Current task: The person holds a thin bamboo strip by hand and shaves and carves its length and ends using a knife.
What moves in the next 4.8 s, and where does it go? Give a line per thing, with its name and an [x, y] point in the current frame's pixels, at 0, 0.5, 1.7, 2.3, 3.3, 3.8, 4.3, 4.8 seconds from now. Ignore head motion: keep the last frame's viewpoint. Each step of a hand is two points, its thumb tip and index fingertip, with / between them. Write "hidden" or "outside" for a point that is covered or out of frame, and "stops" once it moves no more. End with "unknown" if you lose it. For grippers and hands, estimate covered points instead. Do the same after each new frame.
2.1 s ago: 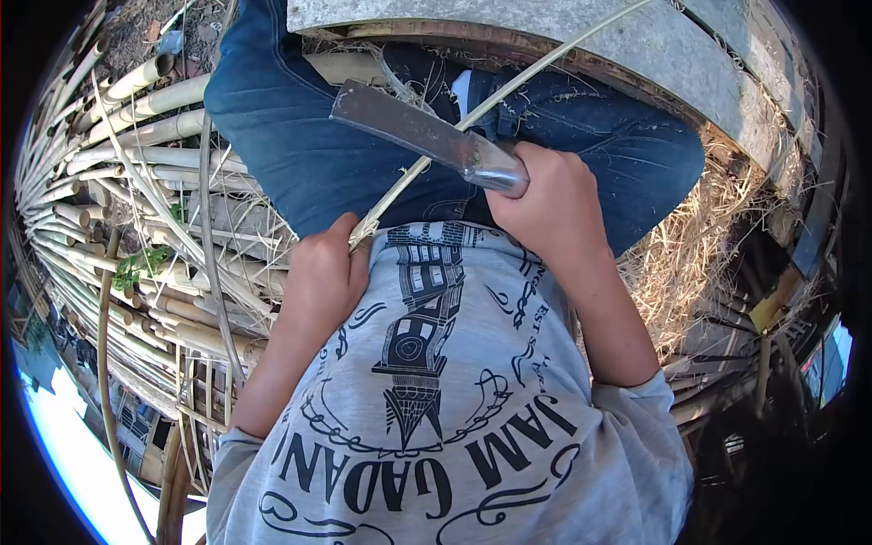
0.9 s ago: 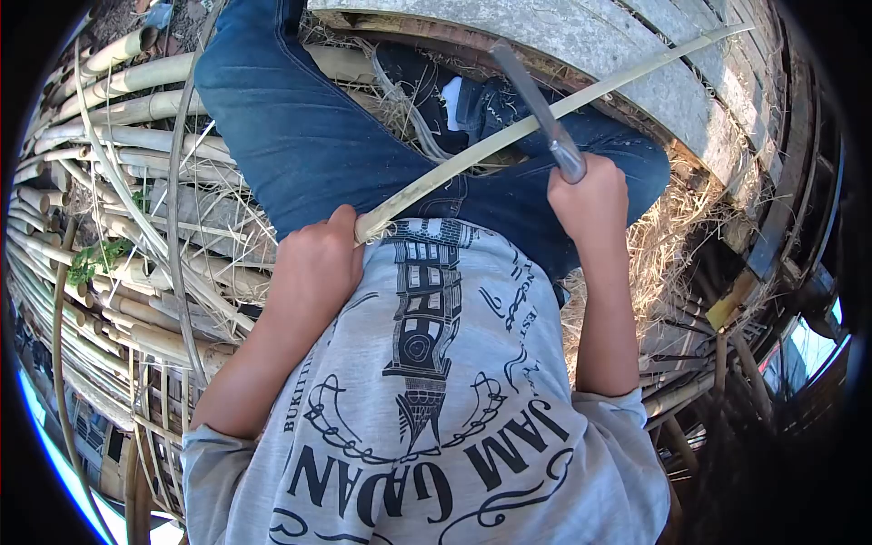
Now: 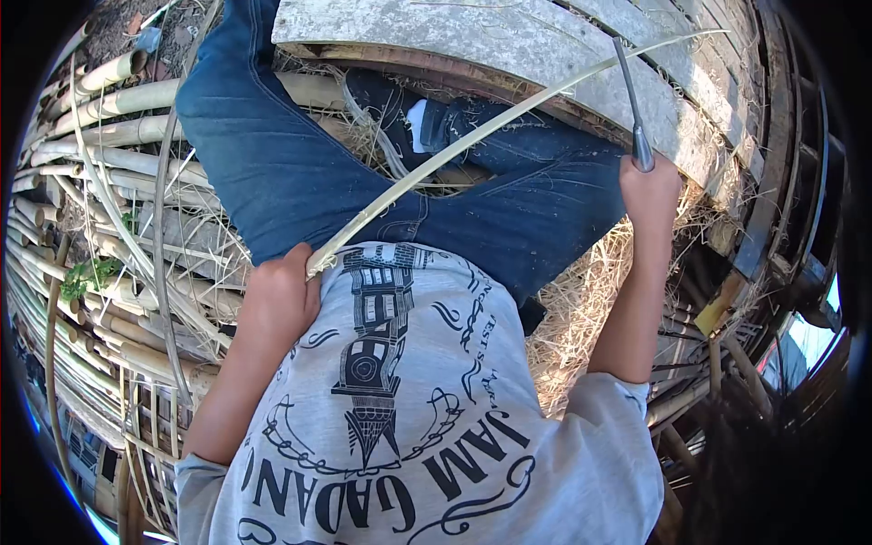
metal-handled knife: [636, 116] [553, 115] [534, 106] [599, 84] [572, 93] [575, 62] [518, 80] [519, 87]
thin bamboo strip: [493, 125] [480, 113] [469, 116] [469, 100] [475, 46] [461, 19] [450, 54] [443, 70]
left hand: [312, 270]/[305, 265] [318, 263]/[309, 266] [308, 259]/[302, 252] [305, 259]/[292, 260] [302, 229]/[283, 252] [275, 190]/[235, 218] [302, 215]/[264, 238] [303, 231]/[263, 237]
right hand: [628, 158]/[634, 170] [566, 161]/[572, 166] [554, 162]/[566, 157] [602, 138]/[610, 142] [569, 138]/[574, 135] [559, 88]/[548, 102] [520, 102]/[506, 122] [520, 112]/[513, 132]

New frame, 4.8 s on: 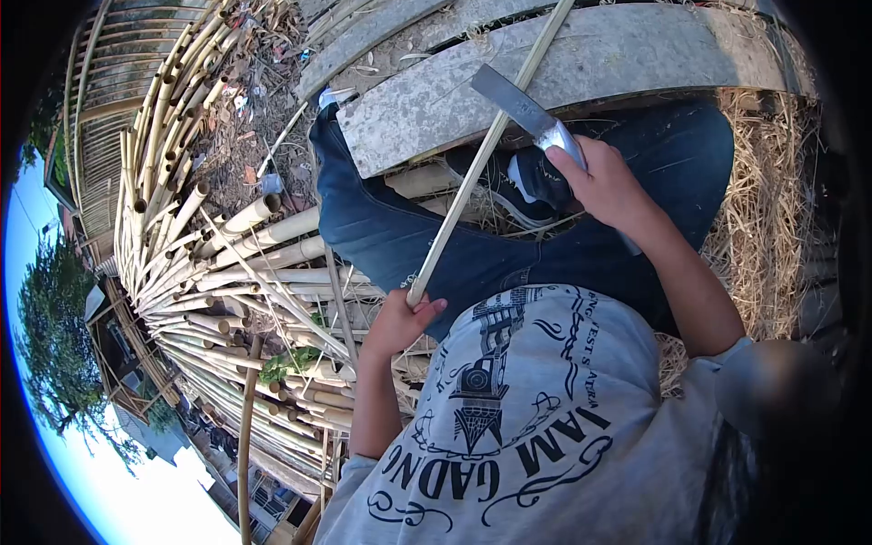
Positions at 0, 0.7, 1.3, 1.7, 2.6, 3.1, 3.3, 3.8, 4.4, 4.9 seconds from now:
metal-handled knife: [542, 125] [551, 116] [545, 129] [560, 114] [538, 124] [529, 140] [512, 171] [527, 165] [545, 139] [506, 203]
thin bamboo strip: [492, 136] [492, 154] [493, 156] [497, 145] [488, 148] [493, 148] [506, 127] [511, 119] [507, 135] [505, 138]
left hand: [443, 305]/[413, 317] [449, 295]/[417, 306] [455, 293]/[420, 300] [462, 287]/[427, 292] [465, 277]/[430, 283] [468, 273]/[433, 279] [474, 272]/[437, 276] [493, 256]/[452, 260] [500, 250]/[462, 250] [494, 223]/[478, 243]
right hand: [551, 150]/[566, 164] [561, 135]/[572, 160] [557, 141]/[572, 165] [561, 141]/[566, 159] [541, 152]/[546, 157] [543, 160]/[549, 172] [521, 197]/[532, 206] [533, 191]/[539, 198] [552, 162]/[552, 179] [523, 227]/[533, 230]

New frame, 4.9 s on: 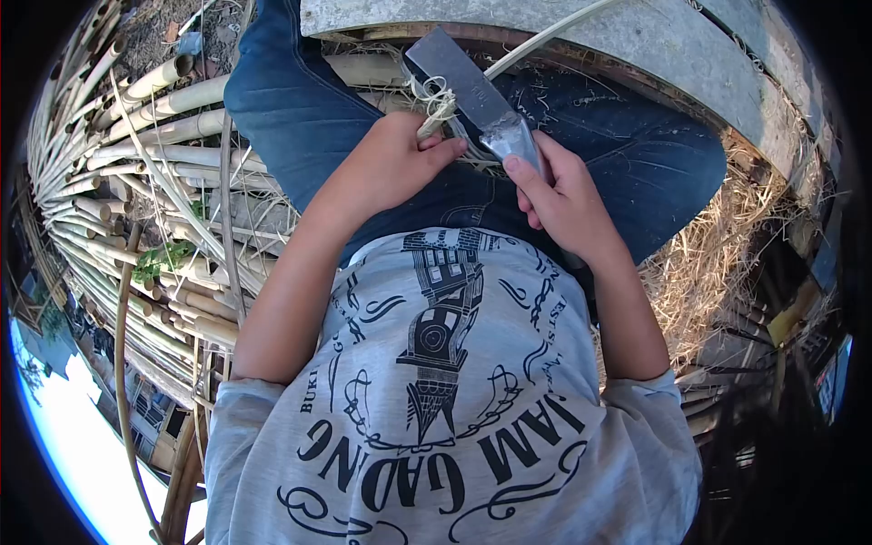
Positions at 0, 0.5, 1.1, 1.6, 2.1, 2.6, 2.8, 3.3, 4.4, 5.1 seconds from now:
metal-handled knife: [493, 120] [553, 86] [589, 99] [637, 74] [608, 75] [563, 89] [586, 63] [610, 63] [583, 55] [561, 52]
thin bamboo strip: [529, 46] [517, 72] [532, 78] [544, 61] [549, 54] [527, 70] [540, 60] [548, 54] [533, 48] [511, 38]
left hand: [467, 138]/[434, 156] [434, 173]/[411, 183] [408, 190]/[392, 192] [387, 193]/[375, 183] [386, 191]/[378, 179] [387, 190]/[377, 178] [386, 190]/[376, 179] [389, 186]/[377, 177] [390, 176]/[379, 170] [394, 165]/[385, 161]
right hand: [509, 157]/[510, 165] [538, 123]/[561, 121] [578, 120]/[604, 148] [599, 91]/[617, 108] [568, 104]/[582, 115] [540, 128]/[554, 136] [557, 97]/[574, 115] [579, 95]/[595, 110] [555, 95]/[568, 105] [537, 95]/[548, 108]

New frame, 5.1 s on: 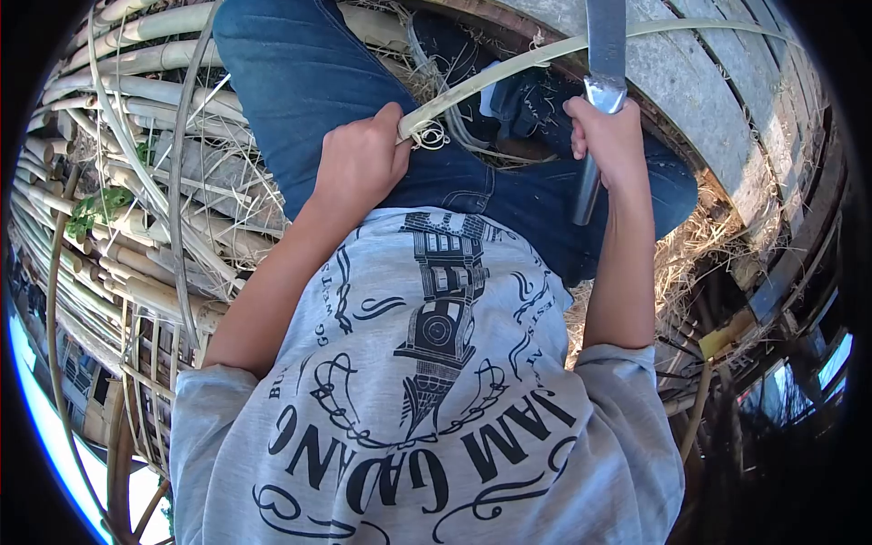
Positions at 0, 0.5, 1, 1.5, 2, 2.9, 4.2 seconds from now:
metal-handled knife: [606, 76] [510, 89] [532, 72] [471, 105] [503, 83] [458, 111] [536, 119]
thin bamboo strip: [565, 46] [572, 27] [558, 23] [547, 21] [529, 26] [507, 31] [575, 60]
left hand: [400, 136]/[392, 129] [413, 125]/[397, 119] [407, 119]/[394, 118] [410, 118]/[396, 120] [409, 127]/[395, 123] [403, 121]/[390, 118] [487, 125]/[473, 102]
right hand: [569, 106]/[576, 121] [502, 134]/[516, 143] [507, 116]/[520, 127] [473, 144]/[489, 150] [487, 133]/[501, 138] [458, 168]/[480, 168] [510, 176]/[530, 179]

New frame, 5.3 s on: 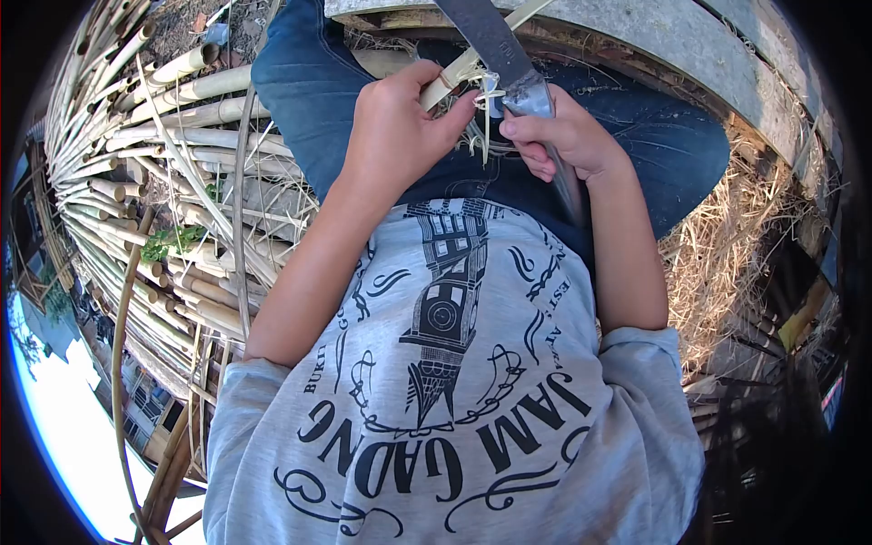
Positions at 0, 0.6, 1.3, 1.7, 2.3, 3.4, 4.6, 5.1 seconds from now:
metal-handled knife: [515, 74] [597, 77] [610, 73] [606, 109] [555, 111] [546, 111] [549, 93] [533, 113]
thin bamboo strip: [522, 15] [550, 48] [566, 51] [547, 45] [557, 31] [545, 33] [557, 29] [544, 48]
left hand: [466, 99]/[445, 90] [495, 110]/[487, 111] [516, 107]/[504, 110] [468, 118]/[462, 155] [469, 113]/[461, 150] [461, 117]/[445, 155] [465, 121]/[452, 158] [462, 134]/[451, 168]
right hand: [501, 136]/[524, 146] [524, 124]/[539, 115] [530, 119]/[554, 113] [571, 139]/[582, 153] [522, 162]/[546, 171] [520, 171]/[547, 174] [513, 148]/[539, 158] [508, 168]/[532, 172]

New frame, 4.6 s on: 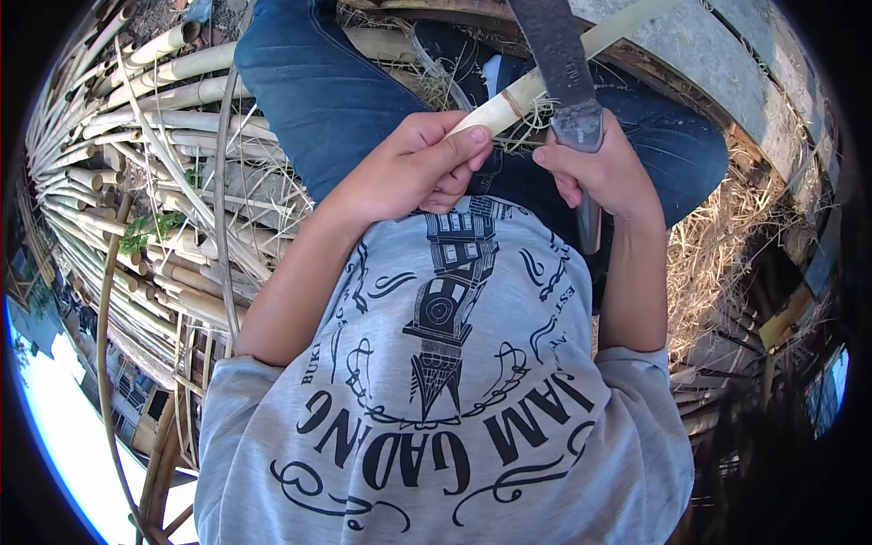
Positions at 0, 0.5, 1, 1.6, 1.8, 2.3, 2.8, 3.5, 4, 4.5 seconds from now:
metal-handled knife: [574, 101] [553, 119] [558, 120] [595, 108] [617, 112] [625, 114] [599, 157] [610, 140] [600, 134] [767, 173]
thin bamboo strip: [597, 40] [577, 56] [576, 50] [560, 89] [579, 81] [587, 102] [630, 76] [637, 87] [632, 89] [594, 90]
left hand: [487, 126]/[468, 163] [480, 138]/[465, 173] [471, 139]/[453, 172] [513, 131]/[503, 165] [519, 139]/[505, 154] [524, 149]/[505, 142] [552, 135]/[542, 167] [558, 142]/[541, 187] [561, 140]/[546, 187] [505, 149]/[498, 205]
right hand: [531, 156]/[556, 167] [523, 174]/[545, 179] [536, 173]/[556, 176] [532, 153]/[547, 138] [557, 138]/[560, 132] [572, 135]/[569, 138] [576, 205]/[598, 187] [590, 164]/[608, 162] [586, 163]/[607, 157] [741, 172]/[732, 189]

